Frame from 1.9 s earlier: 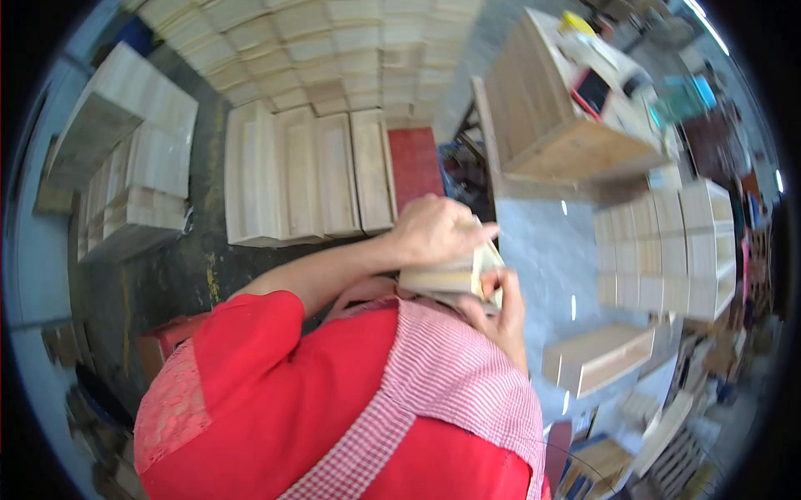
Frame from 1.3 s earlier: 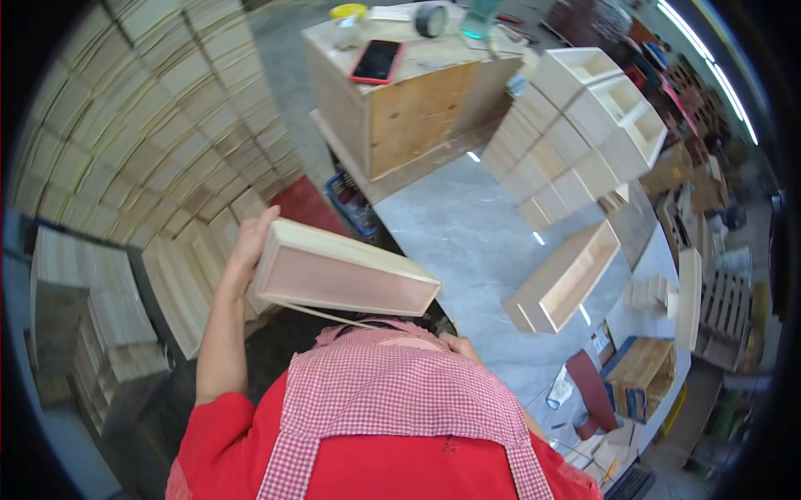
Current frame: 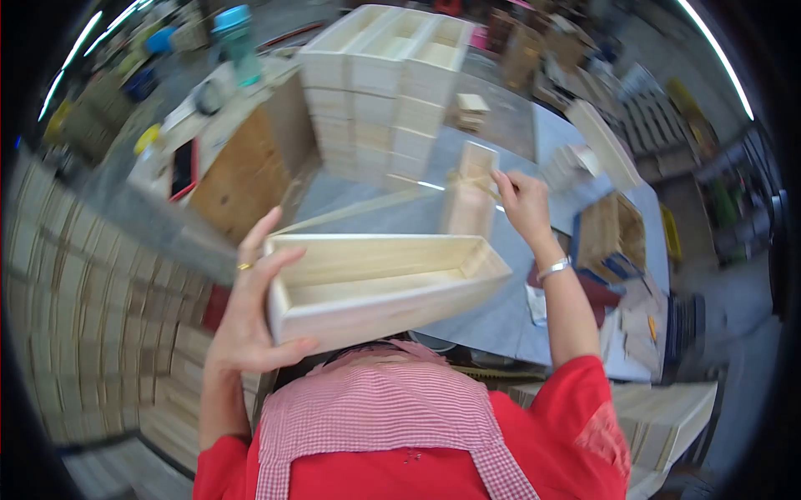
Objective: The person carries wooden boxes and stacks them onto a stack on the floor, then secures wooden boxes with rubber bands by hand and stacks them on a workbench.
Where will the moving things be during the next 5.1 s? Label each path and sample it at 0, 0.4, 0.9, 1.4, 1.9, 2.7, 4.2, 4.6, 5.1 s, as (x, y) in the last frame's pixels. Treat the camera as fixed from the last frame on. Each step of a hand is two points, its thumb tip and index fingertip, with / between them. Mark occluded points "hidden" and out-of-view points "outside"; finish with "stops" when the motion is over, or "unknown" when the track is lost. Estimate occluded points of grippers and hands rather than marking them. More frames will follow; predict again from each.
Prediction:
long wooden box: (382, 287) (438, 206) (497, 168) (488, 188) (482, 193) (476, 200) stops
long wooden box: (184, 443) (184, 443) (184, 443) (184, 443) (184, 443) (187, 443) (190, 363) (252, 379) (265, 362)
tan rubber bands: hidden hidden hidden hidden hidden hidden (166, 355) (231, 362) (250, 342)
left hand: (317, 347)/(301, 254) (381, 236)/(340, 170) (501, 231)/(500, 206) (479, 215)/(452, 209) (481, 222)/(459, 216) (233, 473)/(227, 473) (125, 363)/(151, 367) (231, 361)/(211, 367) (264, 382)/(225, 333)
right hand: (501, 170)/(506, 183) (660, 222)/(663, 227) (516, 173)/(508, 171) (498, 209)/(496, 198) (503, 211)/(498, 217) (376, 205)/(378, 188) (355, 296)/(352, 289) (240, 367)/(236, 348) (258, 341)/(253, 336)

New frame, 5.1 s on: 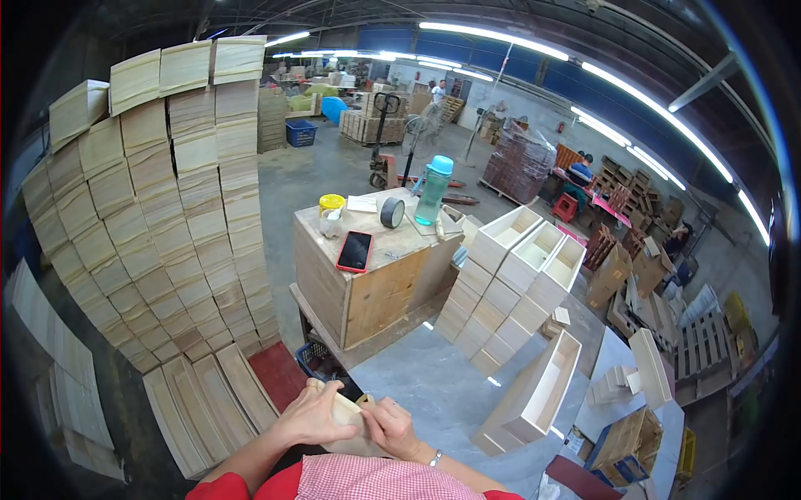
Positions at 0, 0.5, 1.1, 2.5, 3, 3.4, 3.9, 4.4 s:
long wooden box: (347, 425) (362, 405) (581, 352) (557, 376) stops
long wooden box: (195, 407) (195, 407) (195, 407) (195, 407) (196, 409) (283, 430) (317, 425) (255, 372)
tan rubber bands: (363, 404) hidden hidden hidden (379, 417) (270, 397) hidden hidden
tan rubber bands: hidden hidden hidden hidden hidden (270, 432) (329, 444) (271, 393)
left hand: (355, 436)/(337, 386) (300, 432)/(309, 371) (561, 423)/(572, 396) unknown
right hand: (371, 406)/(369, 401) (534, 311)/(530, 312) (597, 370)/(590, 371) unknown

